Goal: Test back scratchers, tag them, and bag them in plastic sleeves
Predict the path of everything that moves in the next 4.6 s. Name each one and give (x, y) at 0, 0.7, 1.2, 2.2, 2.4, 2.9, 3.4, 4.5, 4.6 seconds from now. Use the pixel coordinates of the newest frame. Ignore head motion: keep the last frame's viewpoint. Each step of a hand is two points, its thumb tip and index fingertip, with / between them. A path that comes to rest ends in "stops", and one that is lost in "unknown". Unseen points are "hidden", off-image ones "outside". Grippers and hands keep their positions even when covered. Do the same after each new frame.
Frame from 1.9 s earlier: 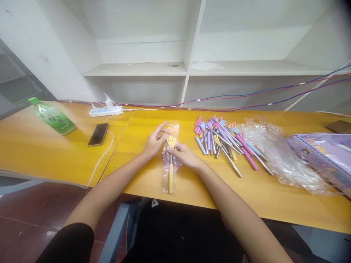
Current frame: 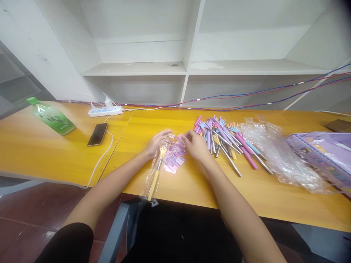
pink paper tag: (181, 138) (177, 133) (174, 137) (171, 139) (171, 140) (170, 142) (167, 140) (172, 137) (172, 136)
left hand: (168, 137)/(173, 132) (167, 135)/(175, 133) (165, 134)/(175, 134) (164, 134)/(176, 133) (164, 134)/(176, 133) (163, 133)/(177, 131) (161, 132)/(173, 128) (175, 142)/(175, 135) (175, 141)/(174, 135)
right hand: (183, 136)/(185, 139) (181, 134)/(183, 133) (178, 137)/(177, 134) (177, 138)/(175, 138) (176, 139)/(173, 138) (176, 141)/(170, 139) (175, 142)/(170, 140) (179, 138)/(171, 138) (179, 139)/(171, 138)

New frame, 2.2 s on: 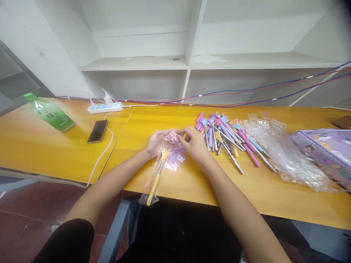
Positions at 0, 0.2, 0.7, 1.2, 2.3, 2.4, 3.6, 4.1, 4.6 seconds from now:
yellow back scratcher in clear sleeve: (158, 171) (158, 171) (159, 171) (159, 169) (163, 165) (163, 165) (163, 167) (162, 159) (164, 150)
pink paper tag: (172, 136) (172, 137) (170, 139) (168, 138) (173, 134) (173, 133) (173, 135) (165, 128) (156, 121)
left hand: (165, 131)/(177, 130) (165, 131)/(177, 130) (163, 130)/(178, 128) (162, 129)/(174, 125) (176, 139)/(176, 132) (176, 138)/(175, 132) (171, 133)/(173, 136) (163, 126)/(165, 130) (156, 120)/(155, 127)
right hand: (178, 135)/(176, 135) (177, 136)/(174, 135) (177, 138)/(170, 136) (176, 139)/(171, 137) (180, 135)/(172, 135) (180, 136)/(172, 135) (174, 136)/(180, 142) (173, 138)/(174, 145) (163, 155)/(165, 153)

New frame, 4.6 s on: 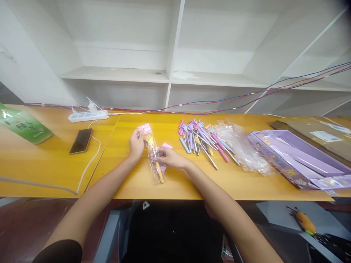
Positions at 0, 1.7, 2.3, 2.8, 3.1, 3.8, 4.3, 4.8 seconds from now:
yellow back scratcher in clear sleeve: (154, 155) (261, 140) stops
blue-headed telescopic back scratcher: hidden hidden (199, 140) (187, 141) (184, 140) (179, 138) (179, 146) (192, 134)
light blue handle grip: (185, 145) (185, 145) (185, 145) (183, 143) (182, 143) (177, 142) (169, 141) (169, 143)
left hand: (144, 129)/(144, 135) (160, 142)/(163, 146) (161, 143)/(163, 148) (163, 146)/(165, 150) (163, 147)/(165, 150) (167, 150)/(167, 147) (164, 147)/(165, 148) (164, 145)/(165, 148)
right hand: (152, 160)/(154, 158) (280, 143)/(274, 144) (200, 130)/(198, 132) (182, 142)/(189, 141) (184, 144)/(189, 144) (175, 140)/(176, 145) (179, 137)/(175, 141) (194, 129)/(189, 136)

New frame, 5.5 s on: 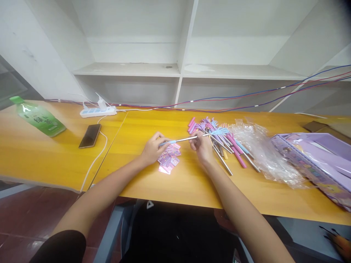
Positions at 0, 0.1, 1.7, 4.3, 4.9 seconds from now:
blue-headed telescopic back scratcher: (195, 137) (194, 137) (179, 142) (204, 163) (180, 156)
light blue handle grip: (167, 142) (167, 143) (163, 142) (117, 156) (141, 156)
left hand: (170, 143)/(172, 142) (171, 144)/(172, 143) (158, 136)/(162, 138) (119, 158)/(113, 160) (141, 157)/(141, 158)
right hand: (197, 132)/(193, 137) (196, 133)/(192, 138) (190, 137)/(188, 140) (295, 161)/(287, 168) (212, 153)/(210, 160)

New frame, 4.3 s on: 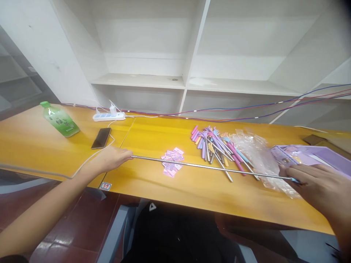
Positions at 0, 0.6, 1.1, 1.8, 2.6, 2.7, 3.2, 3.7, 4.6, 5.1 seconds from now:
blue-headed telescopic back scratcher: (206, 167) (184, 161) (174, 165) (198, 168) (192, 163) (183, 163) (181, 163) (191, 161) (208, 166) (201, 145)
light blue handle grip: (128, 156) (149, 158) (154, 163) (124, 153) hidden hidden hidden (134, 147) (130, 149) (160, 140)
left hand: (130, 159)/(124, 160) (148, 159)/(148, 161) (163, 165)/(165, 162) (124, 152)/(126, 156) (152, 161)/(153, 163) (169, 165)/(169, 166) (170, 164)/(169, 165) (136, 149)/(136, 152) (124, 145)/(122, 150) (152, 139)/(151, 143)
right hand: (288, 169)/(282, 176) (214, 159)/(212, 166) (179, 164)/(180, 166) (268, 178)/(264, 184) (227, 167)/(224, 170) (198, 163)/(195, 165) (187, 163)/(187, 165) unknown

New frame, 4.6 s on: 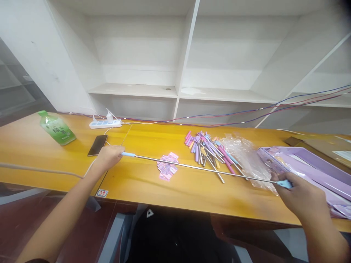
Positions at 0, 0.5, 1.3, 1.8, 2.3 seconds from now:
blue-headed telescopic back scratcher: (201, 169) (194, 149) (178, 146) (179, 146) (172, 135)
light blue handle grip: (127, 154) (156, 146) (167, 149) (167, 149) (164, 145)
empty clear plastic sleeve: hidden hidden hidden (261, 165) (270, 125)
left hand: (121, 151)/(120, 156) (148, 145)/(148, 149) (170, 151)/(164, 155) (170, 151)/(163, 155) (170, 147)/(165, 154)
right hand: (271, 178)/(280, 182) (229, 151)/(231, 152) (205, 146)/(207, 138) (266, 172)/(270, 173) (275, 138)/(281, 135)

